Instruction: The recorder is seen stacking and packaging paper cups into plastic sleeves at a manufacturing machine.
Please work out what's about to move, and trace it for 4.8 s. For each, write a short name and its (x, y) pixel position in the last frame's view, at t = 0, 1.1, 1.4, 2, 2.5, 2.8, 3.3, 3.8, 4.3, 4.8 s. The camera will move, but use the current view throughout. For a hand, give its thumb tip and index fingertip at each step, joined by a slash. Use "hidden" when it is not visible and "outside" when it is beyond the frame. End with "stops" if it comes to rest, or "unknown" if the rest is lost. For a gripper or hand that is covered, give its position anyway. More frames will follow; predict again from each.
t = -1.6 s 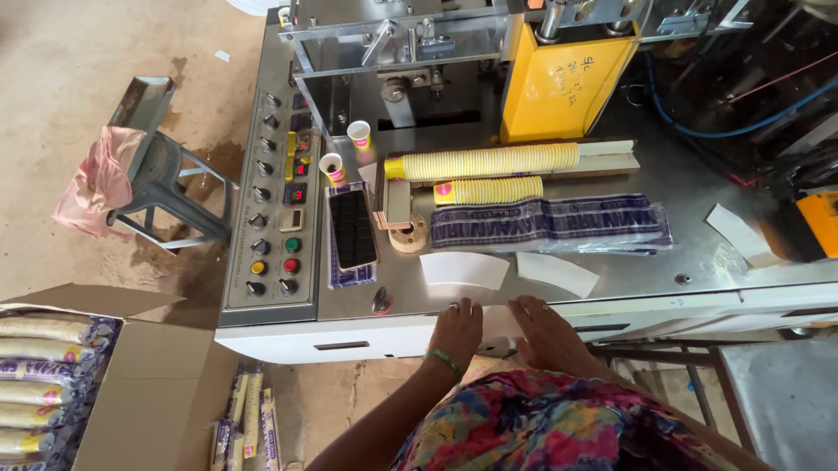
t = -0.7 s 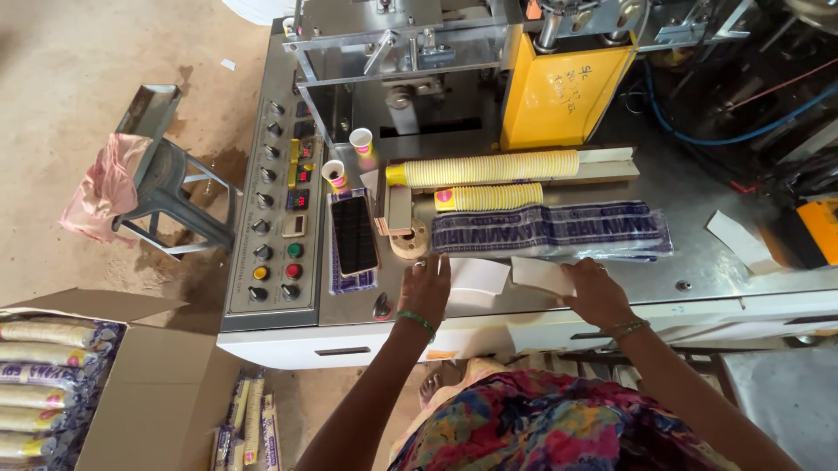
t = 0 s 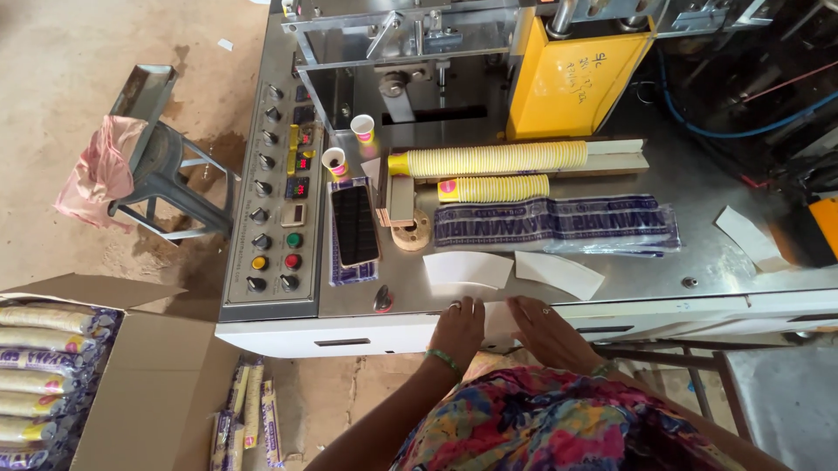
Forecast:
left hand: (476, 329)/(474, 301) (451, 270)/(448, 249) (471, 308)/(468, 278) (484, 333)/(485, 322) (450, 267)/(449, 247) (456, 291)/(454, 260) (476, 321)/(476, 303) (451, 271)/(449, 246) (464, 299)/(462, 276) (480, 319)/(479, 301)
right hand: (514, 335)/(512, 296) (505, 292)/(512, 250) (511, 319)/(508, 278) (531, 332)/(520, 313) (547, 280)/(559, 241) (496, 294)/(492, 254) (516, 331)/(510, 294) (568, 288)/(578, 256) (507, 314)/(504, 267) (518, 330)/(514, 293)

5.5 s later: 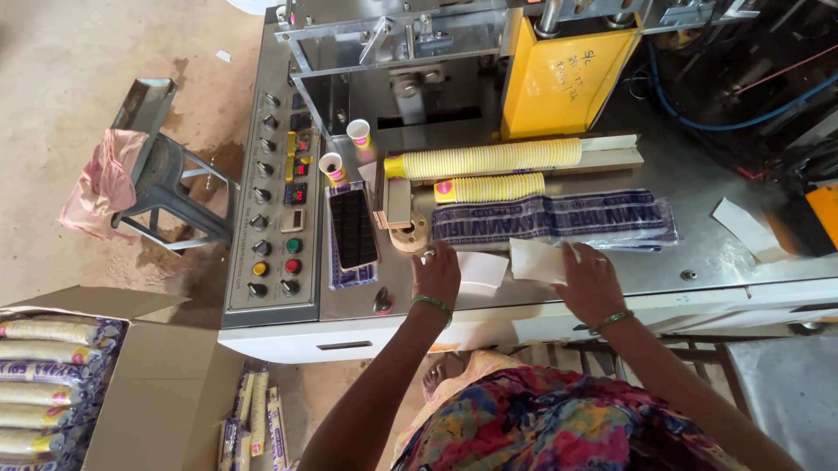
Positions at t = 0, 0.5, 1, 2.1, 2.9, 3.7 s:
left hand: (447, 271)/(445, 247) (481, 335)/(472, 300) (486, 328)/(482, 307) (472, 322)/(476, 295) (442, 274)/(440, 250) (484, 312)/(487, 303)
right hand: (553, 288)/(567, 248) (510, 330)/(505, 292) (533, 324)/(520, 304) (512, 328)/(506, 292) (549, 277)/(562, 239) (534, 315)/(527, 292)

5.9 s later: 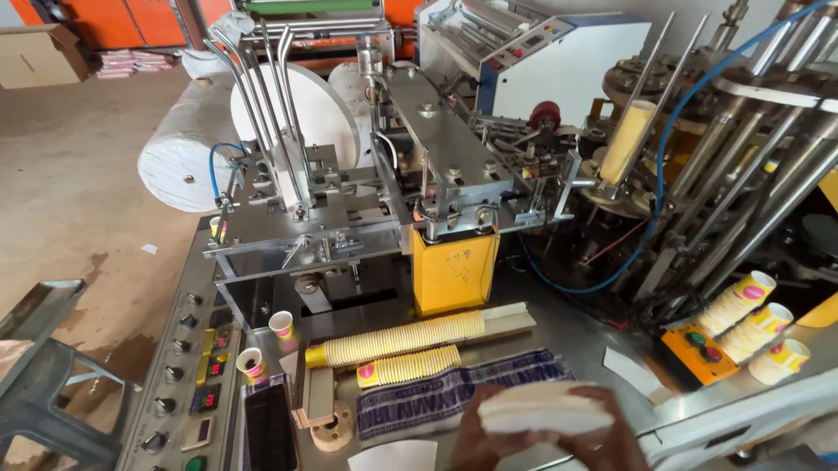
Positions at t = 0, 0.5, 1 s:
stack of white paper cup blanks: (543, 411) (551, 358) (528, 383)
right hand: (554, 437)/(577, 395) (577, 453)/(608, 413) (576, 464)/(618, 417)

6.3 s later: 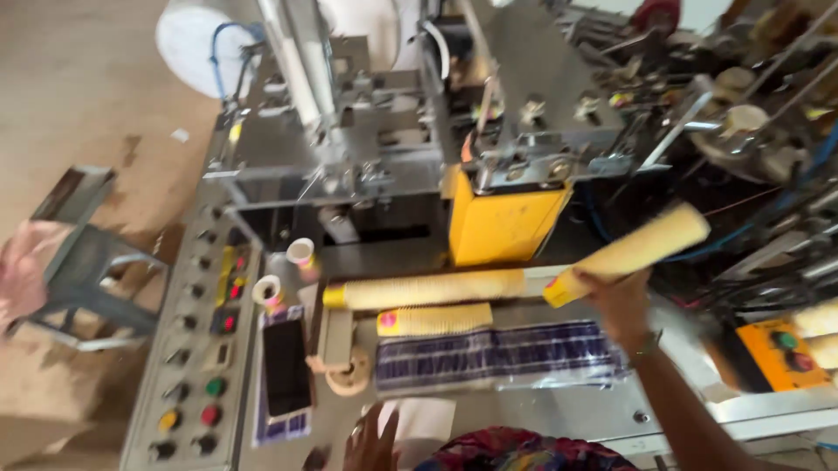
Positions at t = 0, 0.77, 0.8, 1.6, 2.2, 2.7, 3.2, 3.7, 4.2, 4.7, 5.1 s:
stack of white paper cup blanks: hidden hidden hidden outside (495, 442) (504, 445) (487, 440) (501, 450) (501, 450) (491, 442) (506, 452)
stack of yellow paper cups: (628, 253) (508, 354) stops
left hand: (395, 468)/(391, 425) (386, 469)/(379, 430) outside/(383, 434) outside/(422, 470) (379, 459)/(377, 426) outside (369, 446)/(369, 415) outside/(397, 460) outside (371, 443)/(371, 419) outside/(374, 443)
right hand: (580, 273)/(602, 258) outside/(432, 440) outside/(429, 443) outside outside/(475, 428) outside outside/(513, 430) outside/(449, 463) outside outside/(518, 429) outside/(450, 454)

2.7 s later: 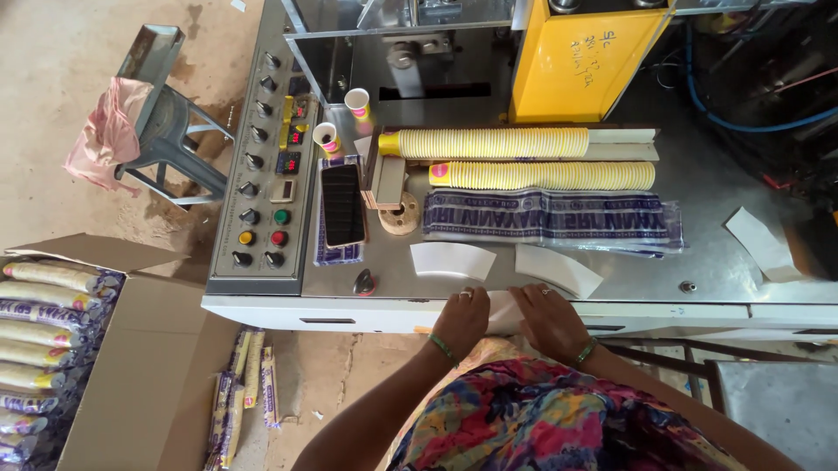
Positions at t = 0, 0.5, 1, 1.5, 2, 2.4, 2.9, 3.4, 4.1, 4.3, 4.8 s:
stack of white paper cup blanks: (453, 259) (453, 259) (453, 259) (453, 259) (453, 259) (453, 259) (453, 259) (460, 267) (487, 314) (496, 314) hidden
stack of white paper cup blanks: (558, 268) (541, 265) (556, 269) (556, 269) (545, 266) (561, 269) (561, 269) (541, 272) (558, 269) (558, 269) (562, 277)
left hand: (479, 313)/(478, 294) (429, 261)/(430, 234) (458, 302)/(454, 272) (477, 315)/(474, 304) (431, 260)/(432, 241) (439, 283)/(435, 254) (478, 313)/(475, 296) (452, 280)/(456, 251) (471, 324)/(465, 292) (472, 318)/(471, 302) (536, 276)/(548, 251)
right hand: (524, 324)/(513, 288) (559, 294)/(568, 261) (505, 316)/(504, 270) (525, 320)/(514, 297) (560, 294)/(574, 260) (506, 303)/(507, 260) (523, 322)/(512, 288) (564, 301)/(569, 275) (513, 325)/(502, 289) (523, 326)/(512, 292) (554, 293)/(567, 254)

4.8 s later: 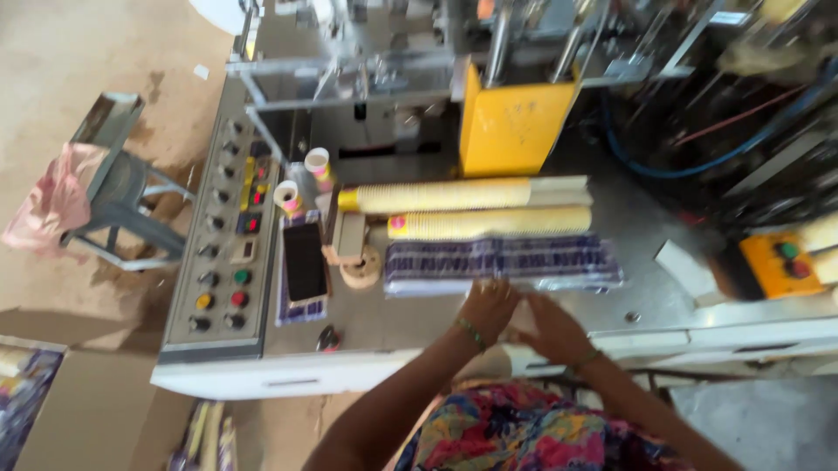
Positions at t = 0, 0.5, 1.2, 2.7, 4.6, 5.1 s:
stack of white paper cup blanks: (522, 315) (510, 320) (514, 281) (538, 231) outside outside
left hand: (499, 315)/(509, 291) (508, 334)/(500, 303) (506, 315)/(504, 283) (542, 321)/(533, 270) outside outside
right hand: (517, 331)/(526, 293) (519, 331)/(514, 303) (521, 285)/(537, 254) (540, 251)/(552, 239) unknown

